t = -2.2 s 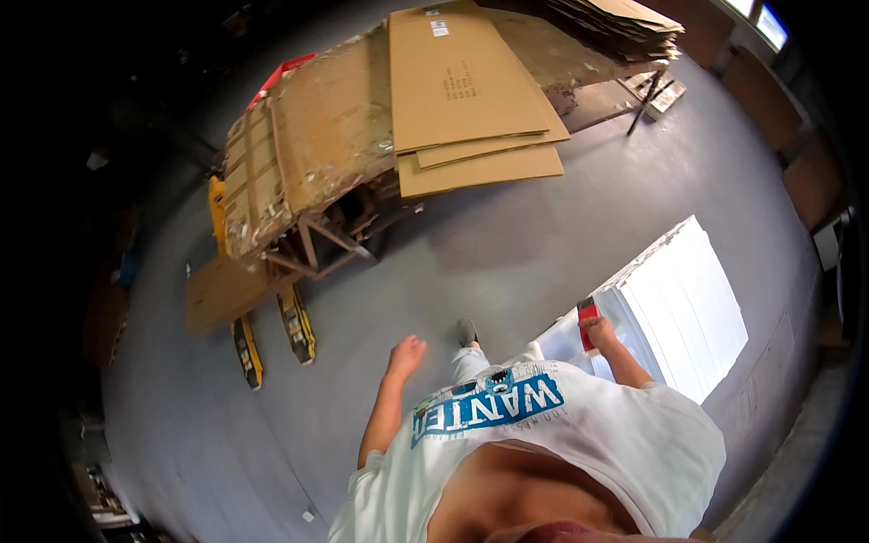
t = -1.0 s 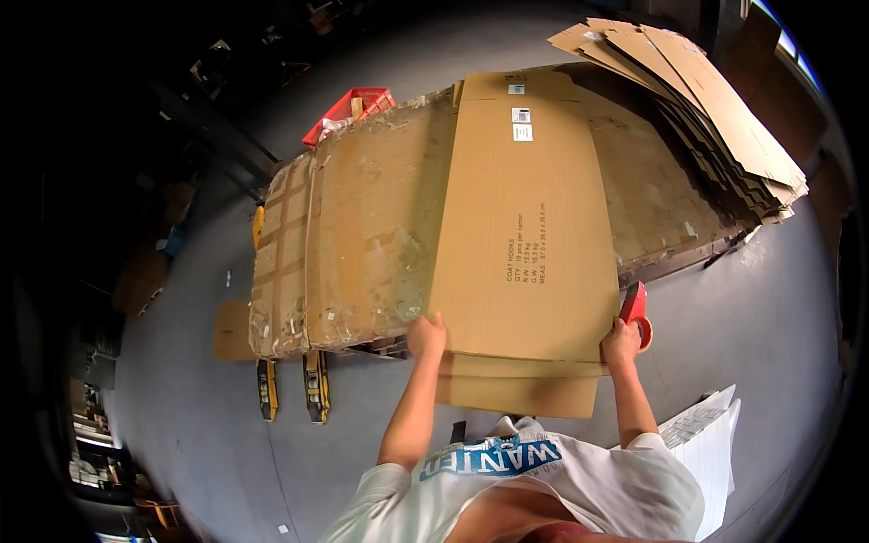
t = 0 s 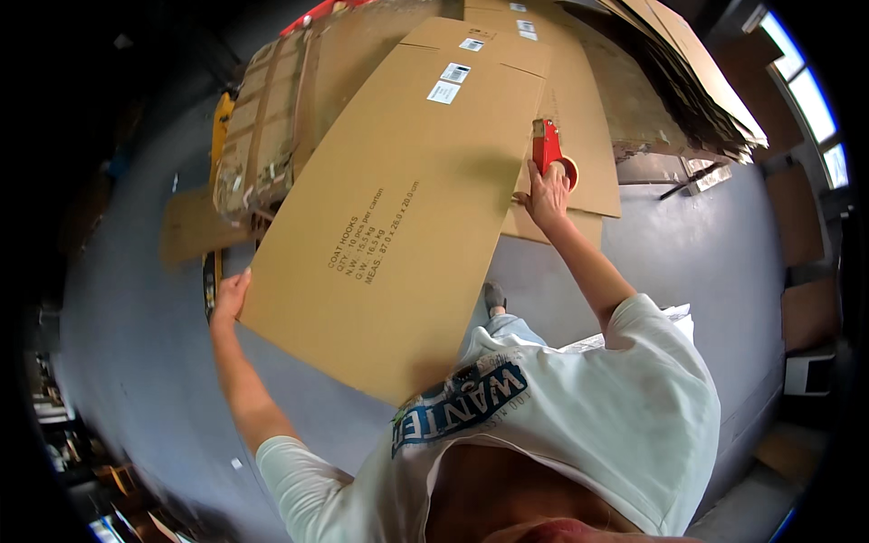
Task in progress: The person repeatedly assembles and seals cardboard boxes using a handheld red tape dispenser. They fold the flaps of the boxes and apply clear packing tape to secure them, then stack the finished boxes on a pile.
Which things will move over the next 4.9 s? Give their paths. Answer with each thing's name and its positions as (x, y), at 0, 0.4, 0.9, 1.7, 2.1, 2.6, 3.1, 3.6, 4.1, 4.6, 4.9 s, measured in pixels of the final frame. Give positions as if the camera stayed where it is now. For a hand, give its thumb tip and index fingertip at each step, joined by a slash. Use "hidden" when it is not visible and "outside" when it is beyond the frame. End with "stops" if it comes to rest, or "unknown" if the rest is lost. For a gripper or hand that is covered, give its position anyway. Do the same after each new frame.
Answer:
red tape dispenser: (550, 152) (425, 198) (301, 288) (315, 435) (333, 413) (327, 392) (264, 349) (309, 320) (299, 321) (322, 323) (323, 323)
long brown cardboard box: (401, 217) (350, 270) (315, 191) (288, 487) (324, 453) (320, 455) (325, 455) (334, 466) (353, 455) (367, 449) (379, 450)
left hand: (250, 270)/(251, 282) (301, 339)/(286, 323) (324, 350)/(313, 334) (320, 498)/(320, 494) (328, 436)/(333, 443) (340, 457)/(342, 458) (417, 493)/(429, 520) (378, 521)/(374, 539) (414, 504)/(404, 512) (410, 487)/(403, 491) (419, 474)/(403, 476)
right hand: (526, 192)/(533, 162) (442, 232)/(440, 227) (355, 313)/(339, 295) (333, 439)/(336, 436) (348, 418)/(344, 410) (343, 398)/(340, 394) (288, 359)/(276, 352) (328, 340)/(324, 322) (318, 335)/(312, 323) (340, 338)/(331, 332) (340, 336)/(330, 334)

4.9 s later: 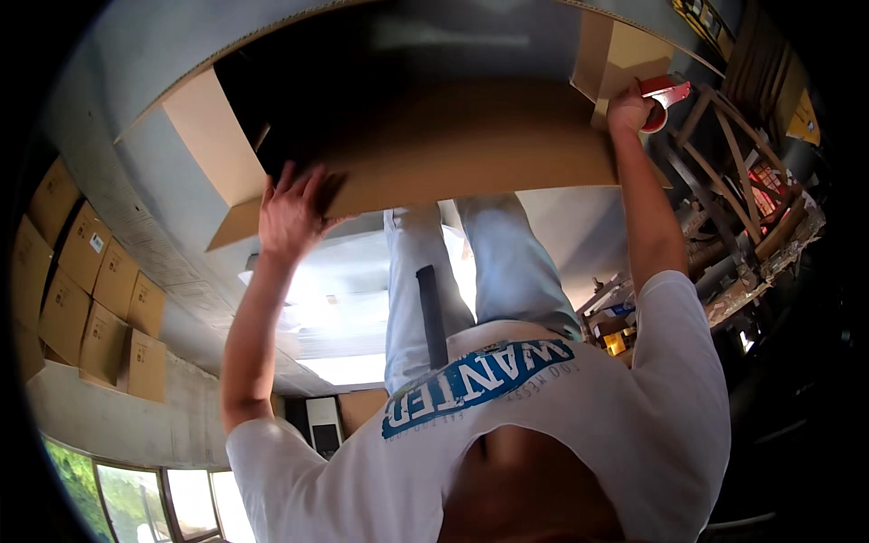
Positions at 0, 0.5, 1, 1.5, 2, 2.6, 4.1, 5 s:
red tape dispenser: (660, 98) (715, 23) (489, 21) (497, 40) (549, 68) (541, 53) (438, 182) (354, 196)
long brown cardboard box: (407, 115) (423, 74) (412, 78) (417, 69) (405, 80) (433, 77) (435, 82) (399, 68)
left hand: (349, 217)/(322, 163) (335, 114)/(309, 101) (337, 115)/(293, 100) (378, 89)/(359, 52) (264, 48)/(228, 26) (395, 108)/(355, 66) (377, 87)/(365, 58) (278, 178)/(308, 175)
right hand: (621, 91)/(631, 77) (649, 41)/(649, 9) (492, 50)/(487, 32) (493, 99)/(490, 53) (518, 98)/(511, 65) (511, 89)/(514, 61) (439, 155)/(435, 153) (398, 227)/(330, 158)

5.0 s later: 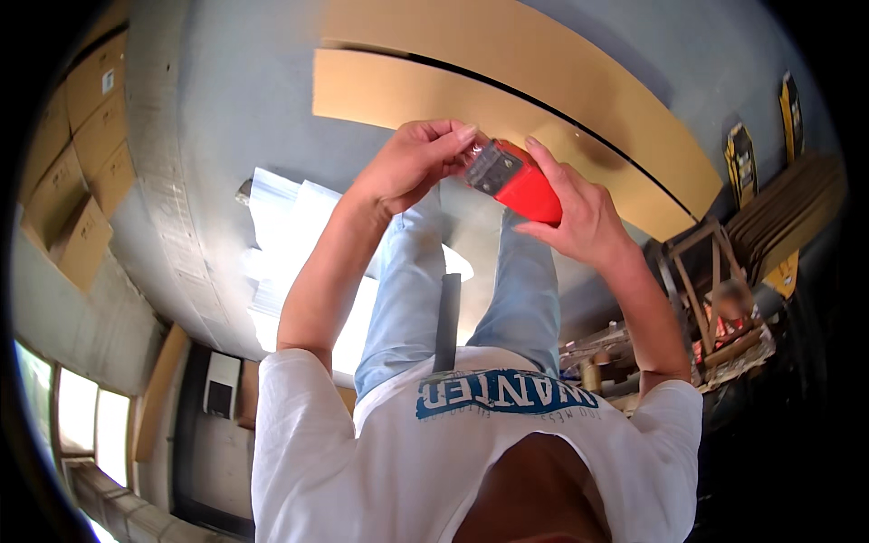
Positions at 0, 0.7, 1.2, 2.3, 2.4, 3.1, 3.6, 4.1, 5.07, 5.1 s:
red tape dispenser: (517, 182) (425, 64) (410, 61) (703, 234) (698, 231) (684, 259) (698, 231) (638, 272) (638, 239) (640, 244)
long brown cardboard box: (516, 92) (516, 92) (540, 104) (650, 177) (658, 176) (681, 190) (662, 186) (664, 189) (628, 148) (628, 153)
left hand: (459, 120)/(482, 138) (312, 35)/(310, 41) (355, 14)/(308, 10) (675, 227)/(695, 230) (677, 223)/(695, 225) (680, 222)/(697, 212) (670, 207)/(692, 190) (655, 228)/(664, 233) (709, 188)/(714, 165) (705, 194)/(712, 170)
right hand: (528, 226)/(532, 141) (452, 93)/(425, 51) (430, 97)/(411, 60) (700, 249)/(702, 236) (698, 246)/(700, 232) (679, 265)/(690, 254) (696, 238)/(699, 225) (630, 262)/(633, 251) (654, 229)/(643, 224) (654, 230)/(646, 223)

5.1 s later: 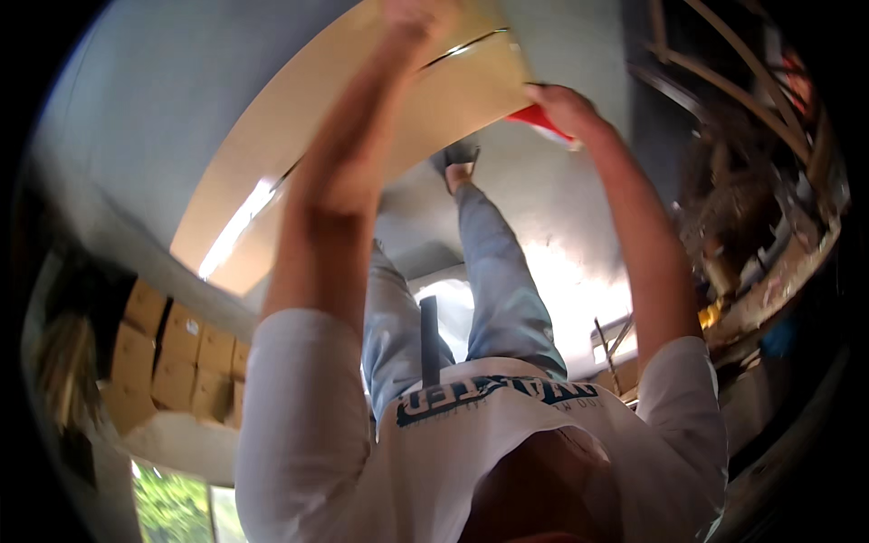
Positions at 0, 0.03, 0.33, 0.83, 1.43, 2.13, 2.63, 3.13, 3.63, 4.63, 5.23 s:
red tape dispenser: (542, 121) (553, 124) (594, 138) (196, 119) (187, 226) (203, 304) (208, 313) (149, 219) (167, 181) (197, 178) (93, 307)
long brown cardboard box: (346, 115) (358, 113) (359, 115) (289, 164) (263, 196) (256, 208) (245, 218) (245, 218) (245, 218) (253, 208) (167, 355)
left hand: outside outside (359, 213)/(392, 213) (284, 239)/(318, 208) (271, 279)/(281, 261) (215, 262)/(222, 253) (222, 311)/(221, 303) (267, 281)/(272, 272) (206, 253)/(212, 249) (259, 251)/(262, 232) (206, 346)/(211, 321)
right hand: (538, 91)/(540, 95) (541, 93)/(540, 90) (566, 106)/(587, 110) (188, 134)/(173, 114) (189, 225)/(171, 223) (216, 312)/(189, 299) (203, 307)/(201, 321) (138, 214)/(150, 223) (178, 189)/(174, 171) (209, 187)/(209, 169) (105, 318)/(103, 293)

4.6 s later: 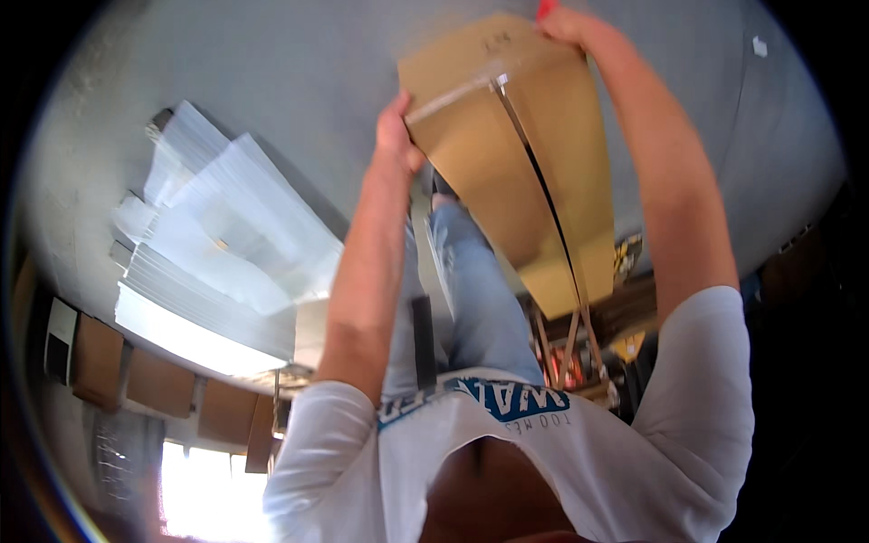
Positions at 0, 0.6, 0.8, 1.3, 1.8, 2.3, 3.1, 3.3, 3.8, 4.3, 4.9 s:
red tape dispenser: (546, 11) (809, 188) hidden hidden hidden (416, 362) (290, 384) (305, 407) (352, 430) (344, 432) (394, 485)
long brown cardboard box: (523, 149) (667, 325) hidden hidden hidden hidden hidden hidden hidden hidden hidden
long brown cardboard box: hidden hidden hidden hidden hidden (426, 459) (426, 459) (426, 459) (418, 461) (416, 467) (437, 478)
left hand: (405, 88)/(430, 89) (550, 271)/(554, 247) outside unknown
right hand: (530, 27)/(537, 23) (794, 212)/(775, 196) unknown

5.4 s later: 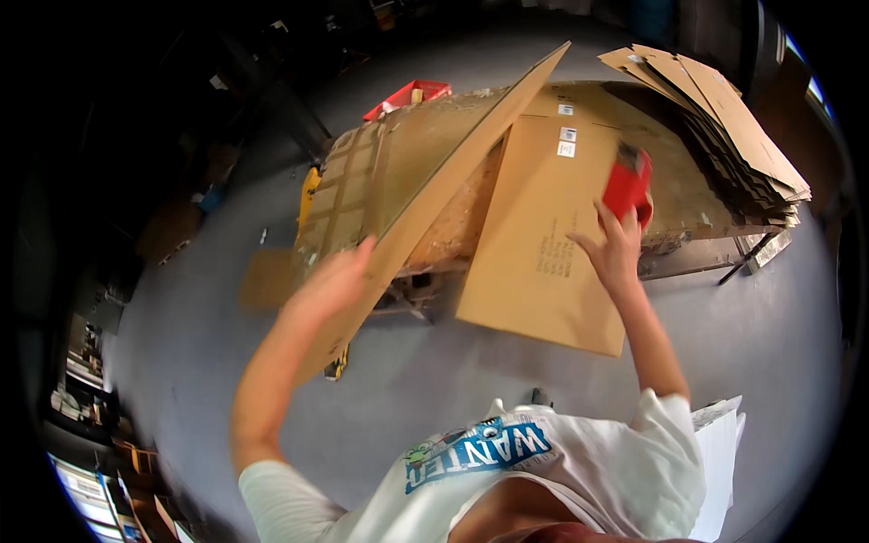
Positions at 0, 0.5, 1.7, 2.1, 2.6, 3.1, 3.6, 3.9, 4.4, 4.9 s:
red tape dispenser: (627, 187) (300, 354) (375, 432) (362, 429) (341, 397) (342, 397) (378, 375) (384, 366) (388, 386) (394, 384)
long brown cardboard box: (421, 210) (317, 405) (384, 476) (383, 486) (390, 503) (420, 496) (391, 494) (410, 484) (406, 484) (422, 488)
left hand: (357, 272)/(370, 240) (268, 515)/(258, 496) (369, 496)/(376, 496) (385, 505)/(387, 504) outside outside outside outside outside (439, 534)/outside
right hand: (580, 231)/(600, 201) (341, 379)/(333, 360) (386, 436)/(387, 431) (375, 438)/(375, 428) (368, 413)/(349, 404) (355, 407)/(347, 396) (393, 390)/(394, 378) (396, 380)/(395, 369) (405, 409)/(392, 394) (406, 396)/(393, 392)

